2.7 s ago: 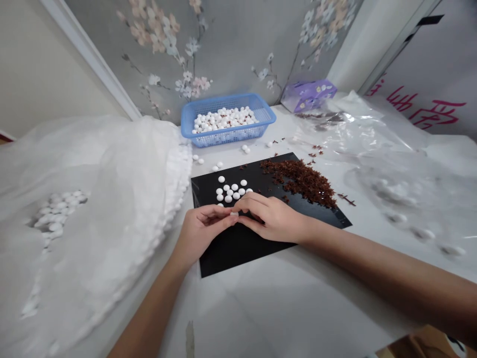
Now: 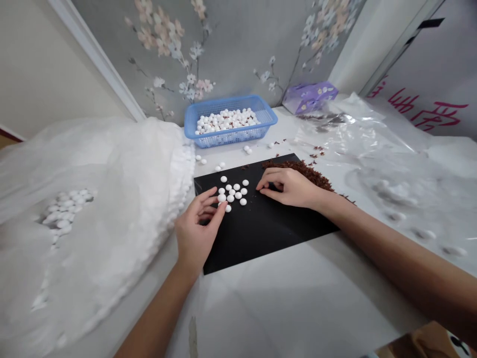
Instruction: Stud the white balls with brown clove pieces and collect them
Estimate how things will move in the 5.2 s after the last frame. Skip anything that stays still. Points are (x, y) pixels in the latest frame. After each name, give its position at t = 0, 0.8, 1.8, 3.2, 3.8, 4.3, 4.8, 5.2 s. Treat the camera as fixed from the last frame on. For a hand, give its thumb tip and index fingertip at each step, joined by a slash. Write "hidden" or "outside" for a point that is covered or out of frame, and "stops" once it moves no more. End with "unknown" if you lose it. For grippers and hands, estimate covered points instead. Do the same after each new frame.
white ball: (222, 198) (244, 208) (242, 207) (241, 206) (240, 208) (242, 211) (241, 207) (239, 207)
brown clove piece: (257, 190) (244, 201) hidden hidden hidden hidden hidden hidden
brown clove piece: hidden hidden hidden hidden (284, 200) (245, 195) (242, 202) (241, 205)
left hand: (224, 205)/(215, 188) (245, 210)/(246, 204) (242, 211)/(243, 205) (240, 212)/(240, 205) (243, 213)/(237, 211) (247, 215)/(242, 211) (244, 212)/(242, 206) (242, 212)/(241, 207)
right hand: (266, 191)/(259, 191) (250, 200)/(246, 203) (246, 212)/(240, 207) (247, 198)/(248, 195) (288, 201)/(285, 202) (249, 194)/(249, 196) (249, 203)/(246, 205) (249, 208)/(243, 209)

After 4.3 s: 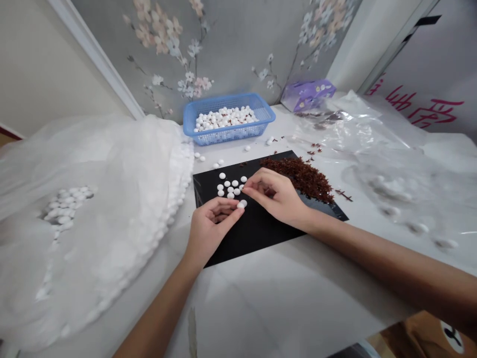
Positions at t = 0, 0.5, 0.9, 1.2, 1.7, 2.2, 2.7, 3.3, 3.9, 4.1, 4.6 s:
white ball: (240, 206) (238, 203) (237, 202) (238, 205) (236, 203) (235, 201) (233, 202) (231, 210) (235, 208) (235, 208) hidden
white ball: (244, 203) (244, 203) (244, 203) (244, 203) (244, 203) (244, 203) (244, 203) (244, 203) (244, 203) (251, 203) (270, 202)
brown clove piece: (242, 190) (240, 197) (238, 200) hidden hidden hidden hidden hidden hidden hidden hidden
brown clove piece: hidden hidden hidden hidden hidden hidden (264, 186) (248, 191) (260, 166) (265, 159) (257, 169)
left hand: (244, 210)/(240, 206) (241, 207)/(239, 201) (240, 207)/(239, 202) (238, 208)/(238, 204) (237, 208)/(238, 205) (236, 204)/(235, 201) (235, 202)/(234, 195) (232, 211)/(236, 208) (243, 216)/(253, 208) (270, 219)/(278, 208) (268, 208)/(274, 203)
right hand: (246, 189)/(246, 191) (246, 198)/(243, 200) (246, 203)/(241, 204) (242, 210)/(239, 203) (241, 210)/(234, 207) (254, 194)/(253, 192) (270, 185)/(265, 189) (252, 194)/(251, 191) (262, 165)/(260, 164) (267, 162)/(265, 157) (262, 171)/(259, 172)

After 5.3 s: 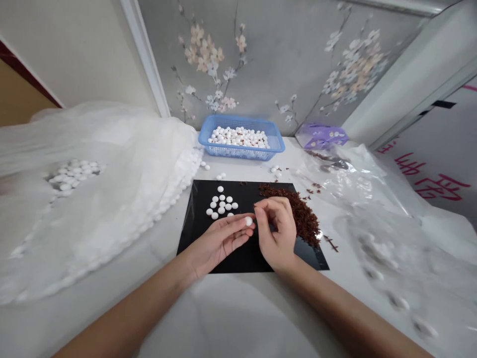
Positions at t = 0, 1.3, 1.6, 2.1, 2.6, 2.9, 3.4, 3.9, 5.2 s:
white ball: (248, 221) (243, 214) (242, 214) (242, 214) (242, 214) (242, 213) (240, 214) hidden (247, 222)
brown clove piece: (254, 207) (244, 212) hidden hidden hidden hidden hidden hidden hidden
left hand: (246, 220)/(251, 217) (238, 213)/(243, 215) (238, 212)/(243, 215) (236, 211)/(239, 214) (238, 210)/(241, 212) (238, 213)/(245, 212) (237, 212)/(241, 213) (247, 222)/(251, 225) (255, 228)/(253, 223)
right hand: (259, 210)/(255, 208) (246, 220)/(246, 214) (245, 219)/(245, 214) (244, 217)/(241, 214) (246, 218)/(239, 218) (284, 173)/(281, 176) (281, 178)/(275, 170) (282, 177)/(277, 171) (261, 223)/(250, 221)

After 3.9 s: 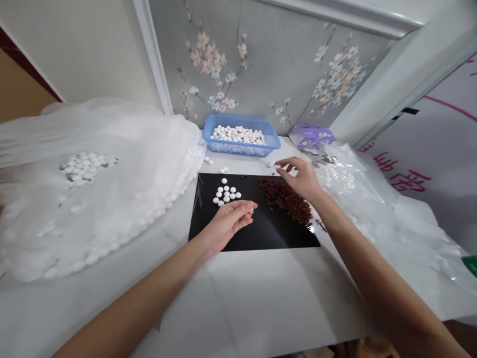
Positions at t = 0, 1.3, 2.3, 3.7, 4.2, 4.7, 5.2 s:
white ball: hidden (265, 204) (268, 192) (259, 207) (257, 206) stops
left hand: (252, 204)/(255, 207) (259, 209)/(256, 206) (254, 216)/(252, 203) (261, 207)/(261, 207) (259, 207)/(261, 204) stops
right hand: (279, 170)/(275, 165) (264, 205)/(254, 203) (269, 192)/(268, 191) (267, 202)/(265, 204) (264, 204)/(262, 206) (261, 207)/(258, 204) (260, 209)/(257, 206)

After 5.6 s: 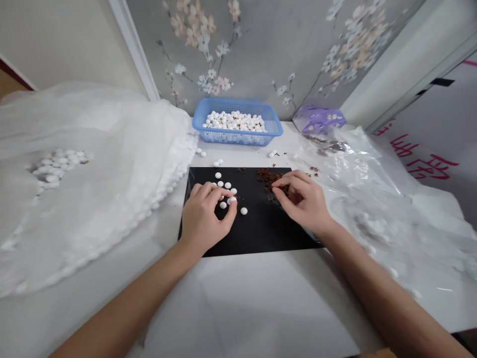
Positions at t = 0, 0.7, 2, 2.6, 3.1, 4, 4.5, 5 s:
white ball: hidden hidden (256, 211) (256, 211) (254, 210) (253, 208) (248, 203) (248, 203)
brown clove piece: hidden (268, 197) (261, 191) (256, 205) (257, 205) hidden hidden hidden
left hand: (233, 202)/(233, 200) (240, 207)/(245, 197) (258, 211)/(259, 206) (256, 212)/(259, 211) (255, 211)/(259, 211) (252, 208)/(256, 206) (248, 202)/(251, 201) (245, 200)/(248, 194)
right hand: (276, 191)/(274, 189) (274, 200)/(270, 202) (268, 195)/(259, 187) (261, 205)/(259, 206) (262, 205)/(259, 206) (257, 213)/(252, 210) (283, 186)/(276, 184) (274, 191)/(266, 189)

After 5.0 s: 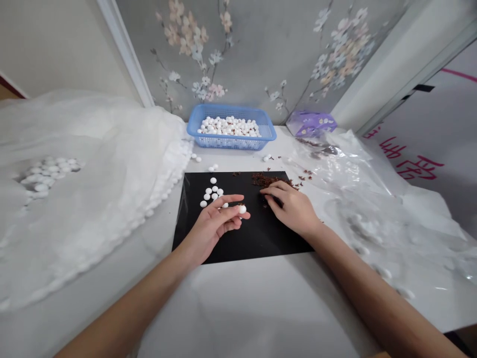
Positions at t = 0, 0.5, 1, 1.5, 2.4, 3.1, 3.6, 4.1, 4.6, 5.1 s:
white ball: (242, 209) (242, 217) (242, 224) stops
white ball: hidden hidden hidden hidden (222, 194) (243, 208) (243, 209) (245, 212) (246, 214) (238, 209)
brown clove piece: hidden hidden hidden hidden (260, 196) (255, 200) (250, 208) (249, 209) (248, 211) hidden
left hand: (240, 206)/(243, 200) (257, 229)/(262, 229) (230, 209)/(235, 201) (221, 202)/(223, 201) (223, 201)/(224, 198) (246, 213)/(245, 206) (246, 212)/(243, 207) (248, 216)/(245, 213) (248, 219)/(247, 216) (237, 215)/(242, 210)
right hand: (269, 195)/(261, 193) (269, 196)/(264, 194) (268, 199)/(260, 198) (269, 196)/(264, 196) (266, 197)/(262, 198) (258, 200)/(256, 199) (254, 205)/(250, 210) (253, 208)/(252, 211) (251, 212)/(254, 214) (265, 198)/(266, 195)

